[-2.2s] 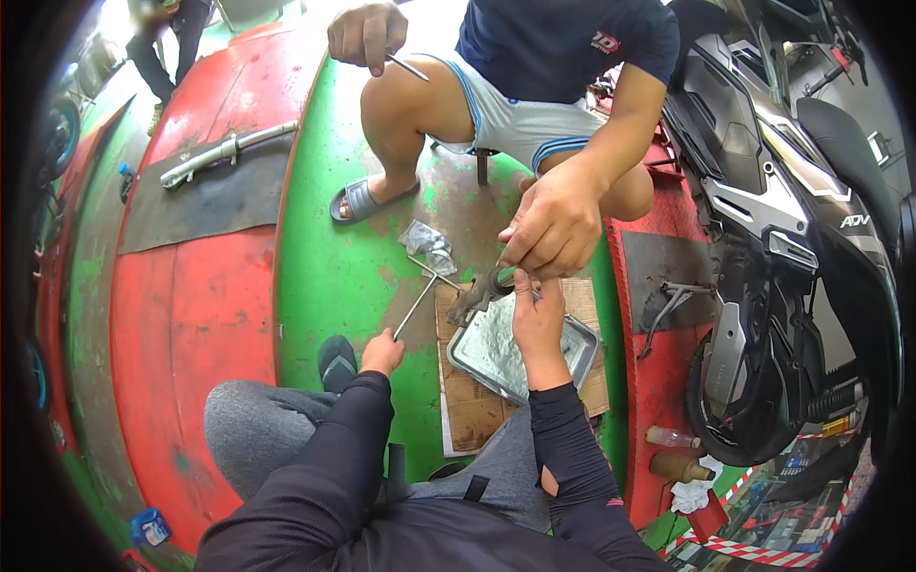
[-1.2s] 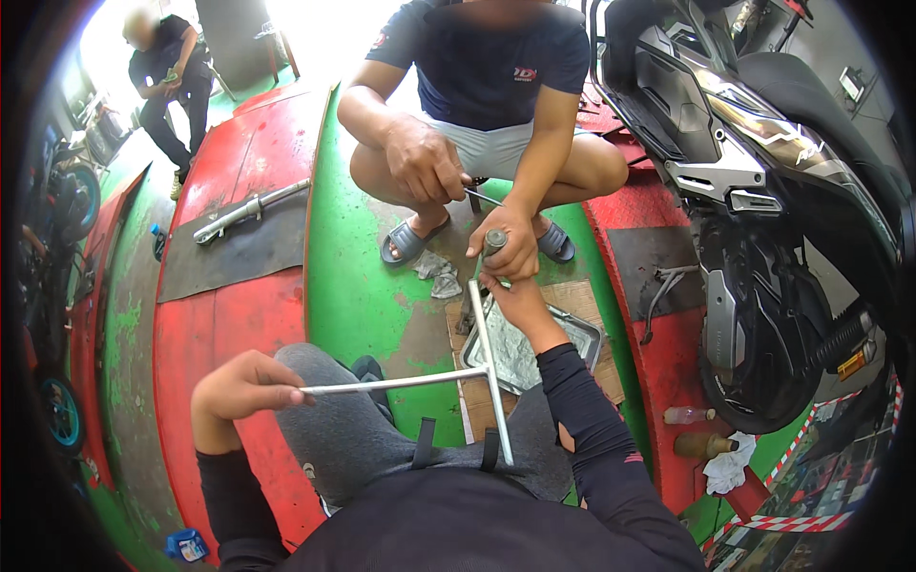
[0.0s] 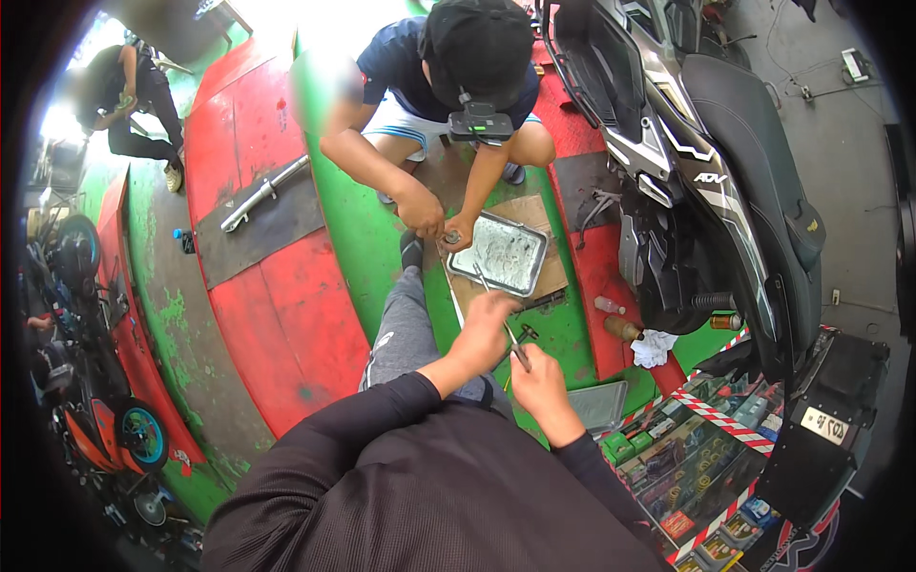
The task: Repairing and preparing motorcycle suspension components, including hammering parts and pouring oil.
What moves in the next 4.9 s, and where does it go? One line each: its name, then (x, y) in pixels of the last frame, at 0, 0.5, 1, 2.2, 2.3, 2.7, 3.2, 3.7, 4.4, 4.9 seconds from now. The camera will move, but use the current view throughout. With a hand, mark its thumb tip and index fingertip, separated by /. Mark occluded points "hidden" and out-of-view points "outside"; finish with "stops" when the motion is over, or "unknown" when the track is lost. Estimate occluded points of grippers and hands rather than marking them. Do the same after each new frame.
silver T-handle wrench: (504, 323) (474, 289) (475, 284) stops
left hand: (501, 330)/(506, 306) (472, 262)/(478, 280) (473, 264)/(475, 278) (469, 263)/(467, 277) (469, 266)/(467, 280) (472, 273)/(465, 282) (469, 256)/(466, 272) (462, 271)/(461, 285) (467, 257)/(468, 275) (466, 259)/(464, 274)
right hand: (517, 358)/(520, 363) (475, 305)/(485, 314) (478, 285)/(488, 296) (474, 266)/(483, 282) (473, 266)/(483, 281) (470, 266)/(480, 279) (472, 275)/(479, 284) (467, 271)/(474, 282) stops

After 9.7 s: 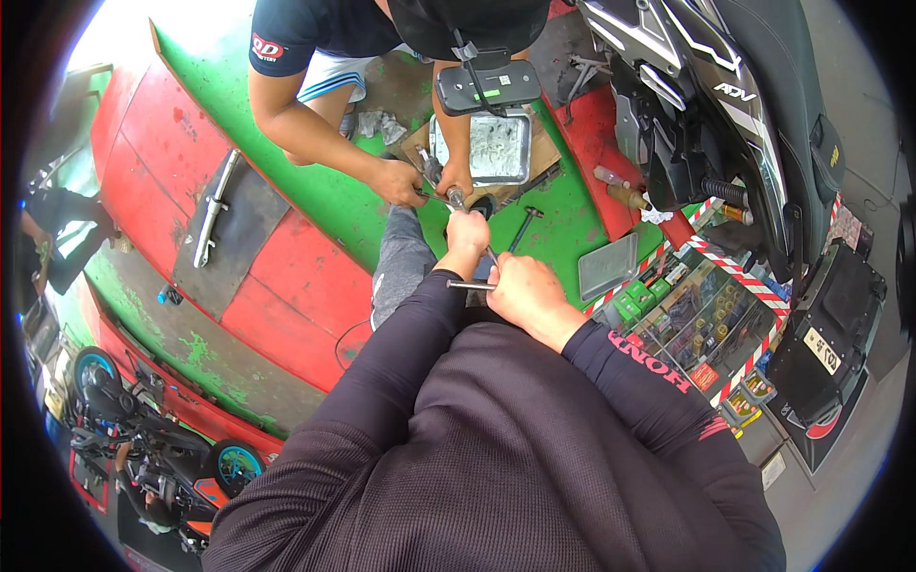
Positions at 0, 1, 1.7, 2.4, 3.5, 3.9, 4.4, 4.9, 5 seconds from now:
silver T-handle wrench: (488, 252) (487, 248) (497, 242) (499, 237) (498, 232) (503, 240) (556, 256) (572, 304) (562, 314)
left hand: (473, 212)/(477, 223) (473, 213)/(474, 224) (483, 222)/(483, 226) (484, 218)/(481, 224) (406, 240)/(415, 236) (387, 274)/(395, 262) (383, 307)/(389, 293) (361, 325)/(363, 309) (358, 334)/(360, 320)
right hand: (497, 277)/(505, 279) (494, 274)/(502, 275) (505, 266)/(514, 269) (510, 261)/(516, 264) (522, 255)/(526, 259) (527, 262)/(532, 260) (586, 283)/(590, 287) (584, 327)/(583, 334) (571, 335)/(572, 340)

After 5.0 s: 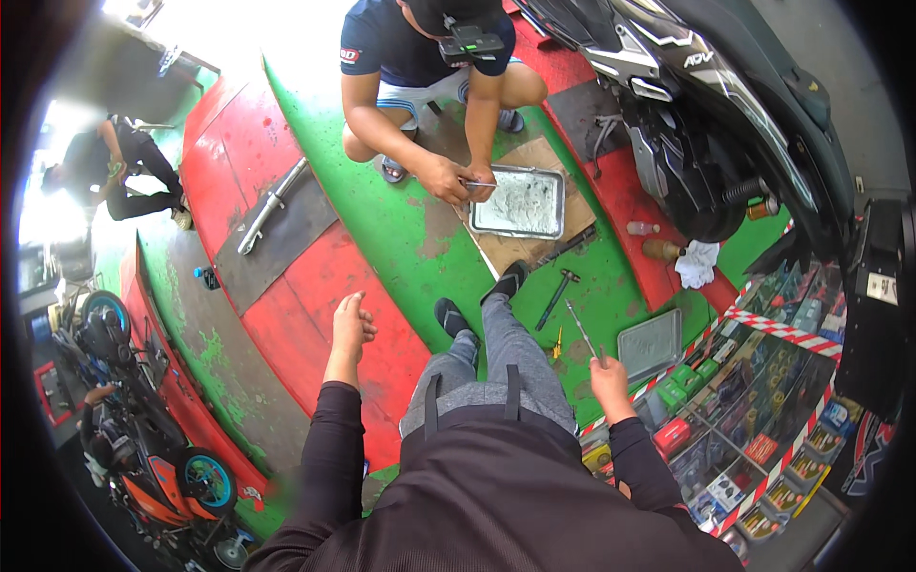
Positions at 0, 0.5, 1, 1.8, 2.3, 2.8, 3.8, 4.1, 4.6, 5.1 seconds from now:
silver T-handle wrench: (584, 333) (467, 364) (397, 328) (373, 348) (377, 346) (379, 348) (383, 356) stops
left hand: (356, 297)/(363, 293) (469, 368)/(462, 340) (399, 344)/(400, 341) (378, 353)/(373, 350) (383, 352)/(379, 353) (382, 352)/(375, 354) (408, 371)/(400, 370) (406, 370)/(397, 370) (411, 385)/(403, 387) (416, 415)/(405, 416)
right hand: (594, 358)/(596, 369) (492, 360)/(502, 359) (510, 297)/(511, 282) (482, 287)/(482, 279) (482, 293)/(482, 283) (482, 288)/(482, 278) (470, 280)/(467, 273) (473, 280)/(470, 273) (465, 302)/(462, 294) (490, 323)/(485, 313)

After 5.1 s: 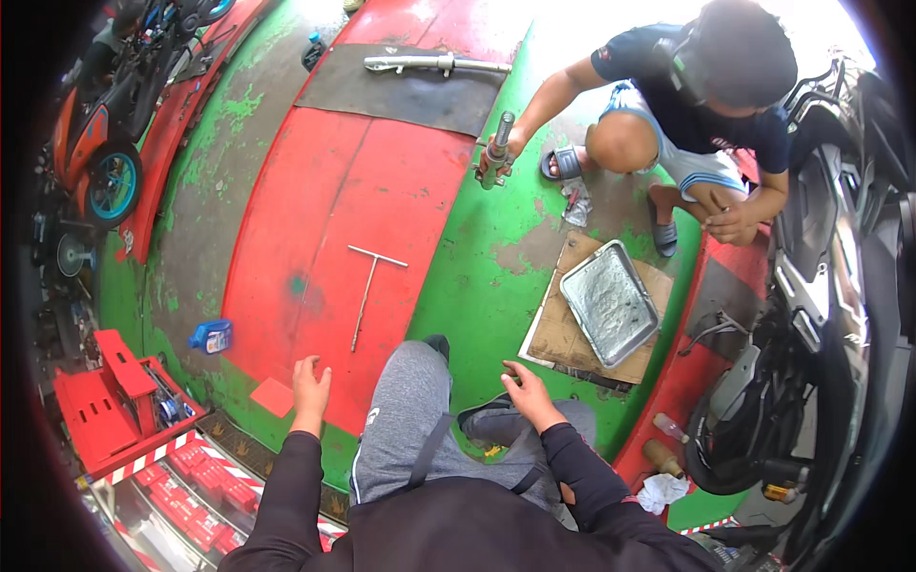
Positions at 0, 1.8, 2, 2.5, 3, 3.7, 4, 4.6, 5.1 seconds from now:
left hand: (326, 373)/(316, 361) outside (288, 569)/(279, 565) (154, 495)/(145, 488) (127, 402)/(124, 396) (143, 389)/(141, 376) (137, 375)/(140, 368) (81, 335)/(83, 337) unknown
right hand: (503, 379)/(506, 364) (459, 409)/(461, 382) (384, 463)/(392, 436) (406, 508)/(419, 495) (225, 431)/(236, 426) (120, 364)/(133, 359) (128, 335)/(144, 332) (100, 212)/(106, 205) (84, 256)/(87, 254)

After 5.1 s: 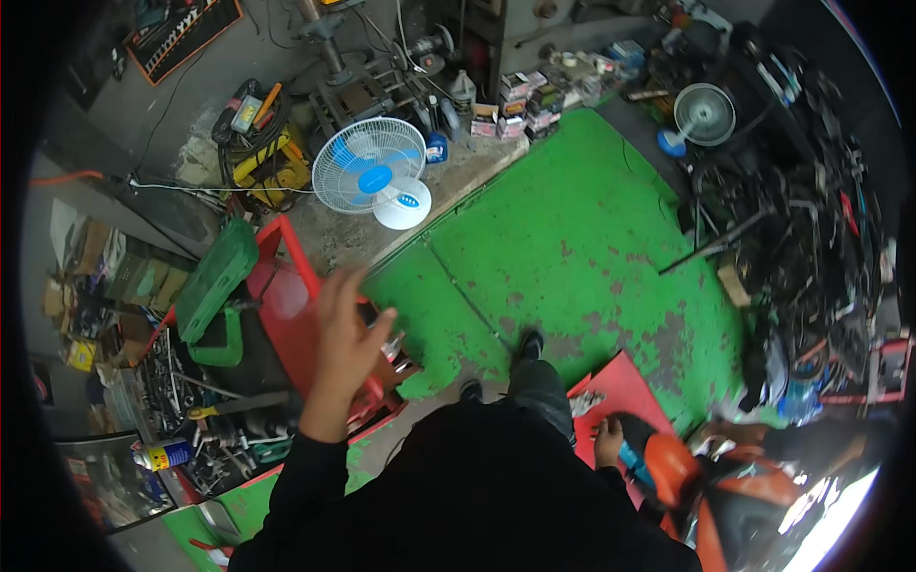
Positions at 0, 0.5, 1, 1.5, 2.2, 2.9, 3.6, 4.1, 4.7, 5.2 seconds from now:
grey oil bottle: (448, 114) (448, 114) (448, 114) (448, 114) (458, 123) (534, 155) (590, 195) (633, 256) (663, 255) (639, 363)
left hand: (385, 316)/(358, 269) (347, 304)/(289, 292) (336, 318)/(290, 307) (618, 225)/(589, 247) (589, 192)/(569, 215) (558, 164)/(523, 171) (600, 195)/(589, 218) (629, 251)/(633, 278) (659, 251)/(668, 272) (638, 339)/(643, 367)
right hand: (603, 420)/(606, 415) (628, 196)/(627, 198) (515, 133)/(516, 135) (452, 108)/(455, 106) (451, 119)/(455, 115) (551, 148)/(533, 158) (594, 164)/(559, 182) (482, 122)/(473, 127) (475, 168)/(461, 166) (498, 226)/(482, 227)

